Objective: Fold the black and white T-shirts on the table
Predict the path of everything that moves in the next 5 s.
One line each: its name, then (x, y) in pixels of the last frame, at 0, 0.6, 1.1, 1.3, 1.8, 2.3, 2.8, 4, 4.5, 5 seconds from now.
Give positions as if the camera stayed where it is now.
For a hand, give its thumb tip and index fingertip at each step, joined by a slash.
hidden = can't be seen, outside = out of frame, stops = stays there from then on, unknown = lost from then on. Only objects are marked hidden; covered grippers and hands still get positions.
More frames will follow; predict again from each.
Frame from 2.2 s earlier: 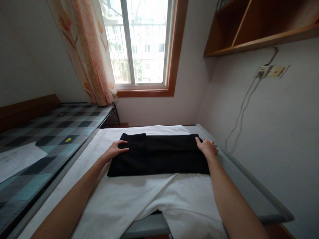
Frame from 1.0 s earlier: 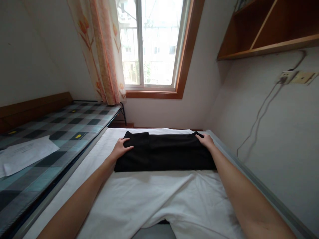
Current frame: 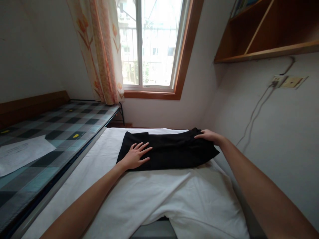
black T-shirt: (167, 151) (153, 151) (151, 148) (153, 149) (152, 148) (150, 149) (149, 147) (152, 150) (153, 151) (152, 154)
left hand: (149, 159)/(153, 148) (148, 155)/(152, 147) (161, 167)/(164, 163) (160, 167)/(164, 164) (163, 167)/(166, 162) (166, 174)/(167, 165) (163, 163)/(164, 151) (149, 167)/(150, 160) (150, 165)/(149, 166) (144, 154)/(141, 143)
right hand: (193, 138)/(194, 137) (156, 134)/(157, 135) (161, 132)/(164, 133) (163, 129)/(166, 131) (161, 129)/(164, 133) (159, 137)/(160, 133) (182, 166)/(176, 158) (148, 133)/(150, 135) (148, 134)/(149, 133) (142, 142)/(144, 137)

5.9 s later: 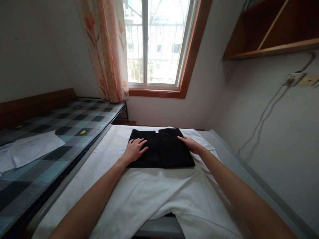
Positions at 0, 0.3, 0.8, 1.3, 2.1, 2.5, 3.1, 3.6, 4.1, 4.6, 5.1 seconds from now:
black T-shirt: (159, 149) (160, 149) (179, 149) (162, 148) (160, 148) (161, 148) (160, 148) (160, 148) (173, 143) (173, 142) (176, 140)
left hand: (147, 148)/(147, 141) (141, 141)/(141, 137) (151, 153)/(154, 146) (151, 144)/(150, 137) (151, 145)/(147, 137) (153, 146)/(149, 136) (152, 148)/(152, 139) (149, 145)/(149, 138) (149, 144)/(148, 140) (151, 150)/(152, 140) (155, 141)/(160, 134)
right hand: (177, 137)/(176, 139) (177, 140)/(178, 137) (195, 139)/(196, 136) (166, 140)/(164, 134) (159, 145)/(159, 137) (165, 143)/(162, 137) (158, 153)/(158, 141) (167, 148)/(171, 147) (186, 139)/(190, 134) (189, 139)/(194, 136) (172, 150)/(171, 142)

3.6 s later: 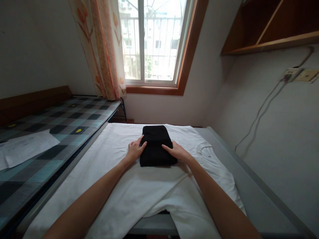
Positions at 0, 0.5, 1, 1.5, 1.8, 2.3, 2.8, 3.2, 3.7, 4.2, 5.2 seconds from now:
black T-shirt: (157, 145) (169, 140) (170, 140) (172, 137) (173, 137) (171, 138) (170, 141) (170, 140) (170, 140) (206, 128) (218, 136)
left hand: (145, 142)/(145, 136) (144, 142)/(144, 138) (147, 148)/(148, 138) (150, 139)/(156, 131) (151, 135)/(156, 135) (148, 138)/(152, 134) (148, 140)/(152, 132) (148, 140)/(151, 134) (147, 140)/(151, 134) (149, 140)/(151, 139) (149, 140)/(151, 139)
right hand: (162, 145)/(167, 145) (183, 137)/(187, 131) (186, 136)/(191, 134) (168, 147)/(167, 140) (174, 149)/(170, 145) (171, 144)/(173, 147) (190, 137)/(191, 142) (185, 137)/(188, 137) (180, 142)/(180, 136) (218, 122)/(217, 117) (229, 138)/(241, 134)

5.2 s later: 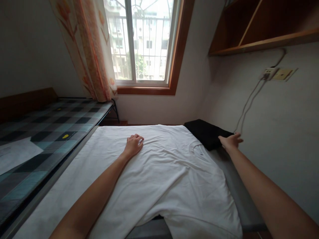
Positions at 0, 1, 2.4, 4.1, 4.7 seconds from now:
white T-shirt: (145, 173) (146, 172) (146, 157) stops
left hand: (142, 142)/(144, 140) (137, 142)/(131, 134) (132, 135)/(129, 130) (95, 142)/(91, 145) (93, 137)/(93, 134)
right hand: (218, 135)/(229, 130) (175, 148)/(177, 141) (171, 137)/(173, 133) (179, 145)/(178, 140) (179, 145)/(178, 139)

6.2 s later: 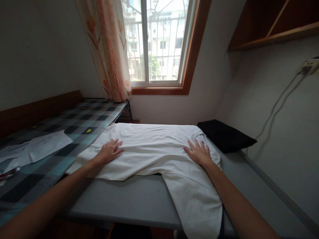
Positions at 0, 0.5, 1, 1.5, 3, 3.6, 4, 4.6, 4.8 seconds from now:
white T-shirt: (156, 151) (156, 145) (156, 145) (156, 144) (155, 144) (156, 146) stops
left hand: (122, 149)/(122, 142) (128, 142)/(126, 135) (127, 140)/(125, 135) (128, 143)/(128, 138) unknown
right hand: (185, 147)/(189, 141) (181, 139)/(185, 134) (185, 139)/(186, 136) (193, 144)/(194, 141) (207, 145)/(210, 143) (211, 158)/(212, 144) (211, 161)/(207, 147) (217, 159)/(211, 153) (213, 161)/(211, 161)

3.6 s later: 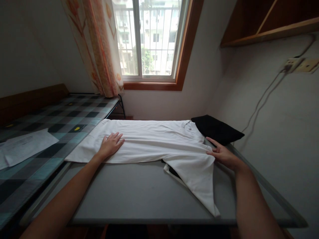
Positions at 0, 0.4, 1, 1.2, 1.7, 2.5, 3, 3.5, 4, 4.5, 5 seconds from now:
left hand: (123, 141)/(122, 135) (124, 141)/(123, 134) (118, 139)/(115, 133) (117, 140)/(115, 134) (104, 151)/(106, 142) (79, 146)/(74, 148) (81, 146)/(79, 144) (148, 152)/(148, 150) (168, 161)/(174, 149) (162, 157)/(172, 148) (173, 154)/(176, 143)
right hand: (204, 152)/(205, 139) (204, 155)/(201, 141) (210, 153)/(204, 147) (207, 155)/(204, 155) (208, 163)/(206, 164) (209, 161)/(204, 160) (208, 165)/(205, 157) (207, 162)/(201, 160) (189, 144)/(185, 140) (192, 149)/(189, 150) (190, 137)/(189, 139)

